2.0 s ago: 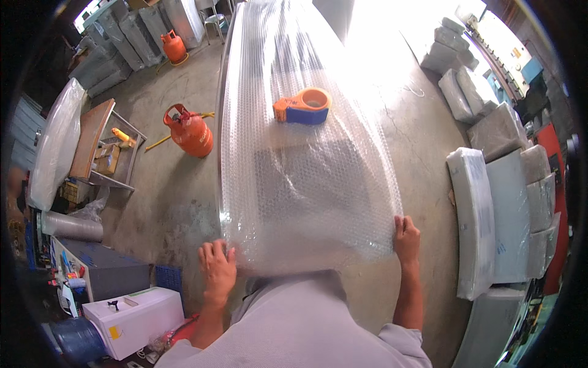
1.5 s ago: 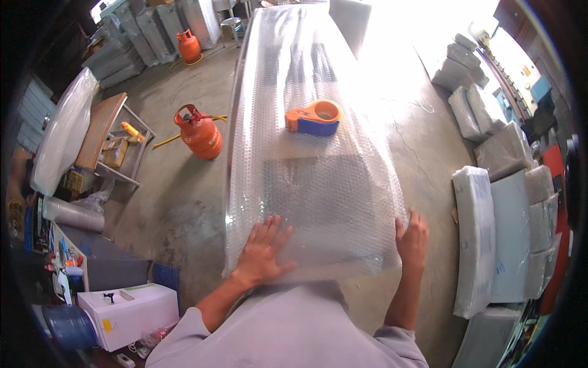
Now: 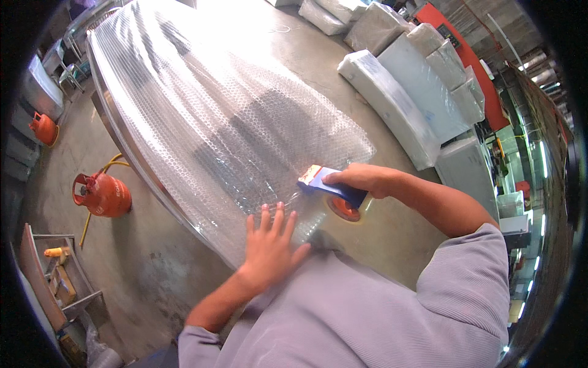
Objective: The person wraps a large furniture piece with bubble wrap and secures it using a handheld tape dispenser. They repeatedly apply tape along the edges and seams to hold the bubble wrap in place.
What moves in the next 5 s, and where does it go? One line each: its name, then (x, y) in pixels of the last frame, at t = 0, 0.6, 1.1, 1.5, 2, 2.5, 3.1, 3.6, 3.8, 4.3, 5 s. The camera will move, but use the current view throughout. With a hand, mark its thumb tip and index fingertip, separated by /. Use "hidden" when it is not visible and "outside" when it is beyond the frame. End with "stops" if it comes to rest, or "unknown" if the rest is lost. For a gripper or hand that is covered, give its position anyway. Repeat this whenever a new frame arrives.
blue and orange tape dispenser: (333, 190) (347, 213) (350, 233) (342, 233) (335, 232) (310, 223) (309, 235) (341, 250) (347, 252) (294, 249) (271, 243)
large clear bubble wrap sheet: (221, 126) (221, 126) (221, 126) (221, 126) (221, 126) (233, 129) (235, 128) (234, 138) (234, 138) (217, 134) (221, 127)
left hand: (305, 246)/(292, 212) (316, 206)/(308, 166) (309, 226)/(302, 166) (308, 219)/(309, 178) (293, 218)/(308, 181) (293, 227)/(307, 207) (283, 221)/(294, 207) (327, 247)/(330, 222) (271, 266)/(255, 230) (272, 273)/(264, 257) (270, 271)/(272, 266)
right hand: (324, 178)/(336, 196) (342, 212)/(357, 223) (353, 239)/(354, 244) (347, 241)/(342, 239) (340, 237)/(330, 226) (313, 225)/(305, 223) (307, 232)/(312, 231) (340, 246)/(338, 255) (350, 249)/(346, 257) (296, 243)/(306, 261) (259, 235)/(275, 248)

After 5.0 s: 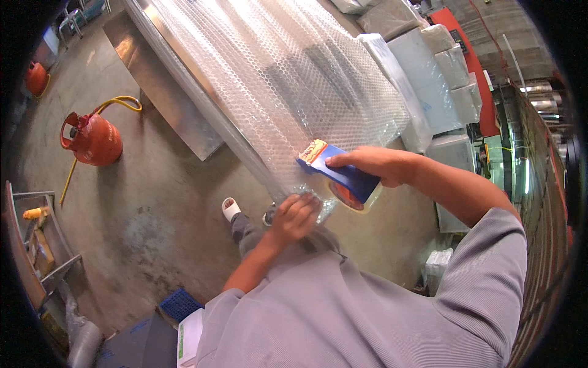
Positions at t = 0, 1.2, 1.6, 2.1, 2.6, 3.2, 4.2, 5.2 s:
blue and orange tape dispenser: (338, 173) (302, 211) (307, 211) (324, 210) (322, 206) (342, 223) (410, 156) (407, 142)
large clear bubble wrap sheet: (280, 60) (264, 64) (264, 62) (263, 59) (263, 66) (266, 53) stops
left hand: (314, 211)/(317, 205) (290, 222)/(294, 204) (287, 218)/(292, 200) (293, 218)/(296, 200) (296, 219)/(299, 202) (308, 213)/(312, 194) (416, 132)/(403, 109) (364, 79)/(363, 74)
right hand: (327, 163)/(335, 181) (303, 211)/(300, 211) (310, 211)/(308, 214) (324, 214)/(332, 215) (323, 219)/(329, 216) (343, 219)/(341, 231) (412, 161)/(410, 160) (414, 143)/(407, 149)

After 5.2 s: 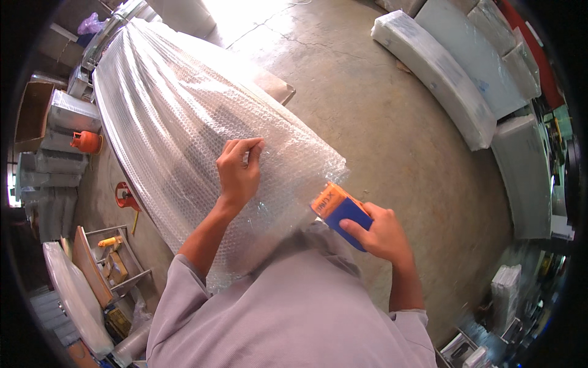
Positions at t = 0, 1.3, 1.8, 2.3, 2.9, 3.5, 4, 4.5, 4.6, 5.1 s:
blue and orange tape dispenser: (342, 214) (334, 207) (331, 203) (340, 229) (368, 236) (324, 286) (231, 272) (171, 280) (162, 273) (144, 252)
large clear bubble wrap sheet: (193, 138) (207, 126) (192, 117) (176, 121) (162, 146) (153, 151) (161, 143) (159, 139) (158, 135) (149, 138)
left hand: (258, 146)/(258, 137) (314, 213)/(327, 192) (291, 208)/(309, 192) (317, 204)/(328, 186) (191, 224)/(172, 208) (160, 219)/(157, 207) (149, 190)/(151, 186) (152, 197)/(151, 195) (154, 198)/(156, 193) (152, 206)/(156, 207)
right hand: (341, 223)/(356, 218) (328, 211)/(325, 197) (327, 206)/(329, 200) (335, 226)/(348, 226) (362, 232)/(372, 238) (327, 288)/(323, 283) (225, 279)/(237, 265) (165, 284)/(175, 279) (159, 276)/(165, 270) (139, 254)/(146, 251)

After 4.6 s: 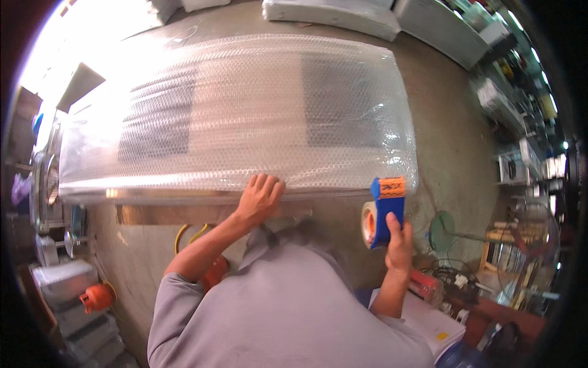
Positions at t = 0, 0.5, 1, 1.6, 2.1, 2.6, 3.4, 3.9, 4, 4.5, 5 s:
blue and orange tape dispenser: (385, 213) (348, 225) (352, 217) (347, 186) (349, 192) (342, 224) (320, 214) (309, 252) (308, 258) (273, 248) (277, 256)
large clear bubble wrap sheet: (248, 115) (243, 120) (239, 120) (235, 117) (231, 120) (243, 110) (257, 113) (241, 111) (241, 119) (221, 125) (216, 126)
left hand: (280, 194)/(283, 181) (287, 200)/(300, 188) (309, 198)/(318, 186) (316, 203)/(324, 191) (314, 196)/(323, 188) (312, 200)/(319, 190) (301, 207)/(326, 199) (297, 212)/(318, 206) (283, 226)/(299, 215) (223, 200)/(229, 189) (208, 195)/(218, 187)
right hand: (391, 210)/(378, 216) (353, 225)/(342, 230) (360, 215)/(346, 222) (345, 165)/(342, 186) (345, 171)/(344, 193) (345, 218)/(336, 231) (320, 210)/(317, 218) (309, 249)/(314, 257) (306, 260)/(310, 265) (269, 256)/(278, 236) (274, 256)/(272, 257)

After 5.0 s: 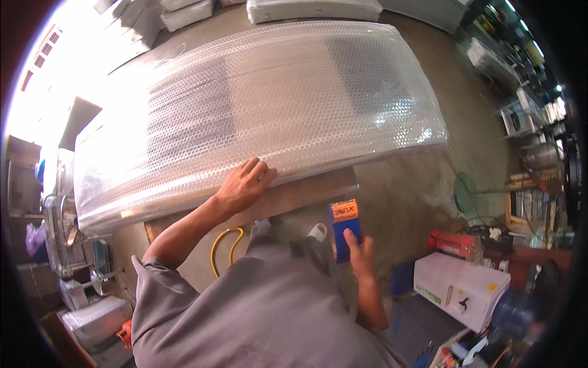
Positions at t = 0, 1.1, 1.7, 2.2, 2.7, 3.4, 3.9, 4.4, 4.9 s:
blue and orange tape dispenser: (346, 229) (282, 218) (282, 221) (286, 217) (284, 220) (287, 210) (289, 218) (324, 238) (337, 199)
large clear bubble wrap sheet: (262, 110) (242, 112) (242, 112) (242, 112) (242, 112) (250, 117) (259, 113) (267, 106) (267, 106)
left hand: (265, 182)/(275, 170) (274, 183)/(281, 189) (267, 139)/(272, 116) (263, 146)/(273, 133) (263, 185)/(271, 161) (262, 201)/(289, 193) (258, 201)/(279, 195) (326, 205)/(328, 208) (329, 137)/(330, 134)
right hand: (345, 228)/(339, 233) (271, 225)/(298, 206) (280, 227)/(287, 232) (283, 224)/(291, 233) (282, 226)/(290, 233) (282, 209)/(286, 209) (287, 221)/(297, 231) (319, 248)/(334, 232) (336, 205)/(337, 205)

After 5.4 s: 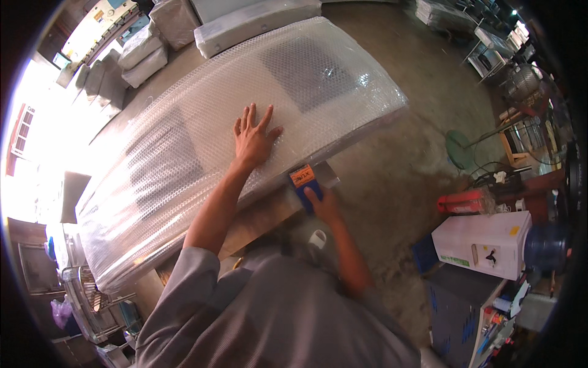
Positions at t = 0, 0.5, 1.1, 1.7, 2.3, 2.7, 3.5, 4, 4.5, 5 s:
blue and orange tape dispenser: (307, 188) (314, 193) (314, 198) (312, 197) (322, 239) (313, 253) (216, 268) (199, 274) (178, 269) (180, 267)
large clear bubble wrap sheet: (225, 133) (225, 133) (231, 131) (227, 130) (222, 141) (169, 173) (163, 187) (171, 180) stops
left hand: (279, 130)/(270, 107) (287, 178)/(293, 148) (287, 175)/(294, 150) (285, 187)/(308, 172) (291, 183)/(300, 180) (231, 236)/(226, 222) (168, 249)/(164, 239) (176, 260)/(184, 258) (147, 210)/(147, 205) (155, 216)/(151, 202)
right hand: (305, 188)/(307, 189) (315, 194)/(319, 204) (314, 199)/(318, 208) (309, 195)/(313, 199) (320, 236)/(331, 241) (309, 255)/(315, 258) (210, 274)/(225, 271) (195, 284)/(204, 261) (172, 276)/(188, 272) (174, 272)/(188, 275)

